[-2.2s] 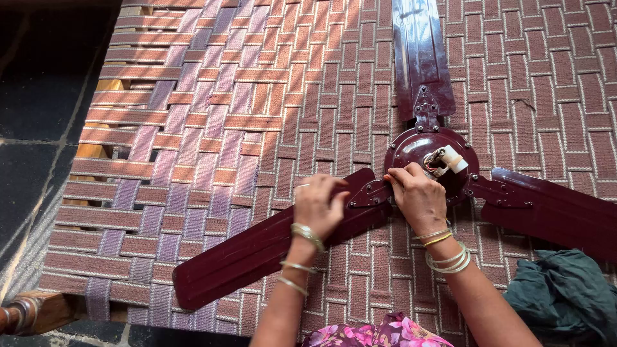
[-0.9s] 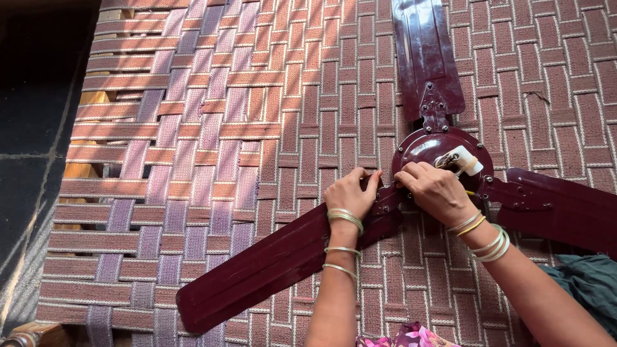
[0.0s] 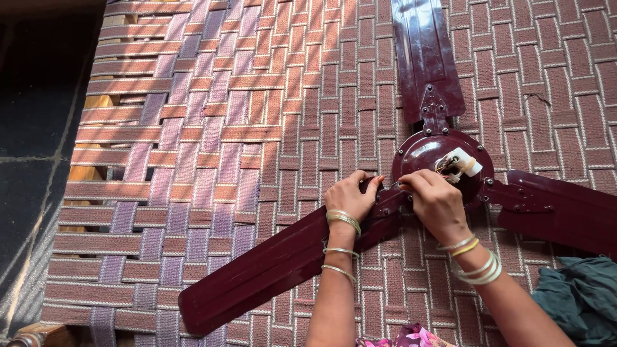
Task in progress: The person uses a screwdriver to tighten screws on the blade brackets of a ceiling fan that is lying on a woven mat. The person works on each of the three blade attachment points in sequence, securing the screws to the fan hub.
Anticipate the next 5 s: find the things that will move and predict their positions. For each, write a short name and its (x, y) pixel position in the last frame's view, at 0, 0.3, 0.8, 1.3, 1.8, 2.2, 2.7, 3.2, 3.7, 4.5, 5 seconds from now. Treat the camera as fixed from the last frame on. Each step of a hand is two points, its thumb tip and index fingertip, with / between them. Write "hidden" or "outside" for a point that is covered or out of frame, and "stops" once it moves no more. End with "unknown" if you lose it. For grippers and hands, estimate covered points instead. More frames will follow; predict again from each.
maroon fan blade: (286, 257) (286, 257) (286, 256) (287, 262) (289, 270) (288, 266) (287, 261) (286, 258) (287, 257) (291, 260) (297, 264)
left hand: (382, 176)/(367, 178) (382, 179)/(363, 181) (383, 178)/(364, 180) (381, 179)/(363, 184) (380, 182)/(365, 192) (381, 181)/(366, 190) (383, 180)/(366, 183) (384, 180)/(367, 184) (384, 179)/(369, 186) stops
right hand: (406, 184)/(404, 178) (432, 204)/(431, 198) (435, 211)/(434, 203) (435, 211)/(434, 204) (435, 210)/(433, 204) (435, 210)/(434, 204) (437, 210)/(434, 204) (439, 210)/(434, 204) (440, 210)/(435, 203) (438, 202)/(434, 193) (415, 186)/(407, 179)

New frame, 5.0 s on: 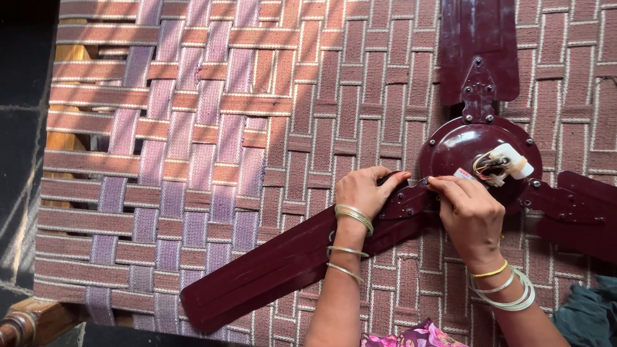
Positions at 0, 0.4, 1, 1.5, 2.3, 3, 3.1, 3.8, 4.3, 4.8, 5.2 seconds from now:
yellow screwdriver: hidden (502, 231) (453, 193) (480, 199) (517, 233) (515, 234) (518, 231) (463, 198) (453, 187) stops
left hand: (410, 176)/(390, 178) (410, 178)/(389, 177) (420, 183)/(428, 174) (428, 186)/(429, 180) (430, 187)/(424, 180) (428, 187)/(431, 184) (428, 188)/(433, 184) (423, 189)/(430, 181) (428, 186)/(428, 175) (418, 185)/(430, 175) (417, 185)/(430, 175)
right hand: (441, 187)/(433, 178) (442, 185)/(430, 180) (438, 183)/(445, 170) (457, 190)/(465, 177) (521, 221)/(532, 201) (517, 223)/(531, 202) (516, 223)/(533, 202) (478, 201)/(487, 186) (465, 194)/(476, 180) (466, 195)/(470, 180) (467, 195)/(468, 180)

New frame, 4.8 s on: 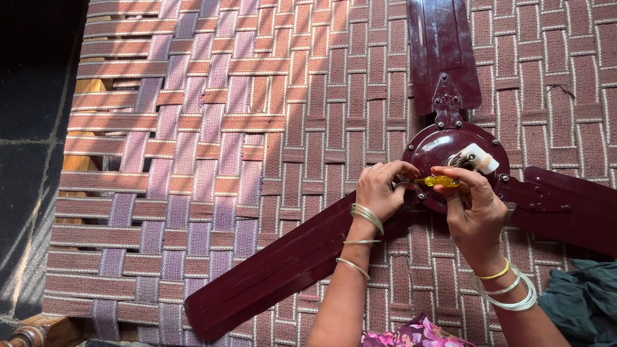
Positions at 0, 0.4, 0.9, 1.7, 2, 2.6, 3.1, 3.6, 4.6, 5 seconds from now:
yellow screwdriver: (434, 180) (433, 180) (425, 180) (423, 175) (417, 177) (423, 173) (424, 169) (418, 176) stops
left hand: (405, 183)/(415, 173) (405, 183)/(415, 173) (409, 185)/(415, 174) (414, 183)/(424, 171) (414, 181)/(418, 171) (415, 179)/(420, 168) (409, 180)/(425, 166) (413, 182)/(420, 170) stops
right hand: (445, 184)/(447, 169) (447, 184)/(445, 169) (435, 181)/(434, 167) (424, 185)/(424, 167) (420, 181)/(423, 168) (417, 176)/(426, 163) (424, 179)/(435, 169) (419, 179)/(426, 168) (421, 182)/(426, 170) (420, 184)/(422, 164)

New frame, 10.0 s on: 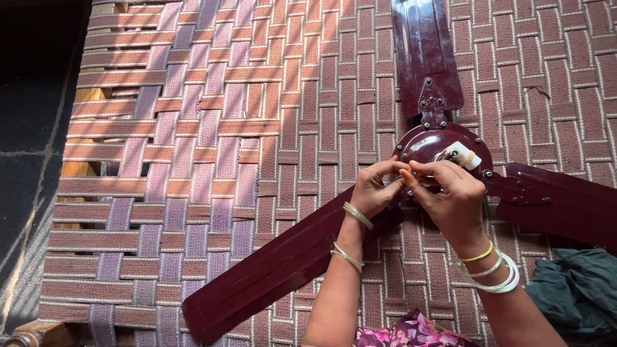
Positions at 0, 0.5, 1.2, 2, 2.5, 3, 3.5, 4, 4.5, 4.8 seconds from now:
yellow screwdriver: (408, 175) (414, 176) (401, 176) (402, 175) (403, 176) hidden hidden hidden (404, 192) (444, 204)
left hand: (405, 179)/(410, 168) (403, 180)/(411, 168) (374, 169)/(369, 170) (375, 169)/(371, 171) (376, 169)/(373, 171) (376, 170)/(373, 172) (375, 169)/(372, 173) (376, 168)/(373, 171) (402, 238)/(409, 233) outside
right hand: (406, 172)/(417, 163) (405, 172)/(419, 172) (420, 181)/(425, 176) (423, 177)/(418, 171) (422, 179)/(426, 176) (416, 174)/(425, 165) (422, 177)/(425, 173) (422, 183)/(426, 180) (417, 196)/(420, 201) (449, 218)/(452, 209)

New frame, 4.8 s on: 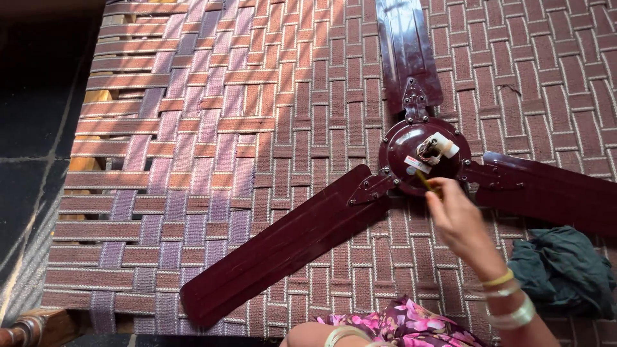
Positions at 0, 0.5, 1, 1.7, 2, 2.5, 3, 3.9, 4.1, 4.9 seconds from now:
yellow screwdriver: (425, 181) (542, 179) (514, 132) (494, 116) (491, 113) (486, 110) (478, 112) (489, 110) (475, 104) (475, 97)
left hand: (474, 283)/(480, 279) (537, 323)/(522, 314) (493, 234)/(473, 231) (469, 228)/(459, 217) (468, 228)/(458, 217) (477, 227)/(462, 218) (452, 113)/(492, 90) (486, 109)/(490, 91) (491, 107)/(478, 96) (489, 103)/(473, 93)
right hand: (430, 193)/(432, 186) (538, 182)/(542, 174) (509, 126)/(509, 126) (487, 111)/(490, 106) (492, 115)/(500, 100) (488, 109)/(486, 99) (465, 105)/(474, 100) (470, 116)/(472, 114) (474, 117)/(470, 116) (473, 101)/(480, 92)

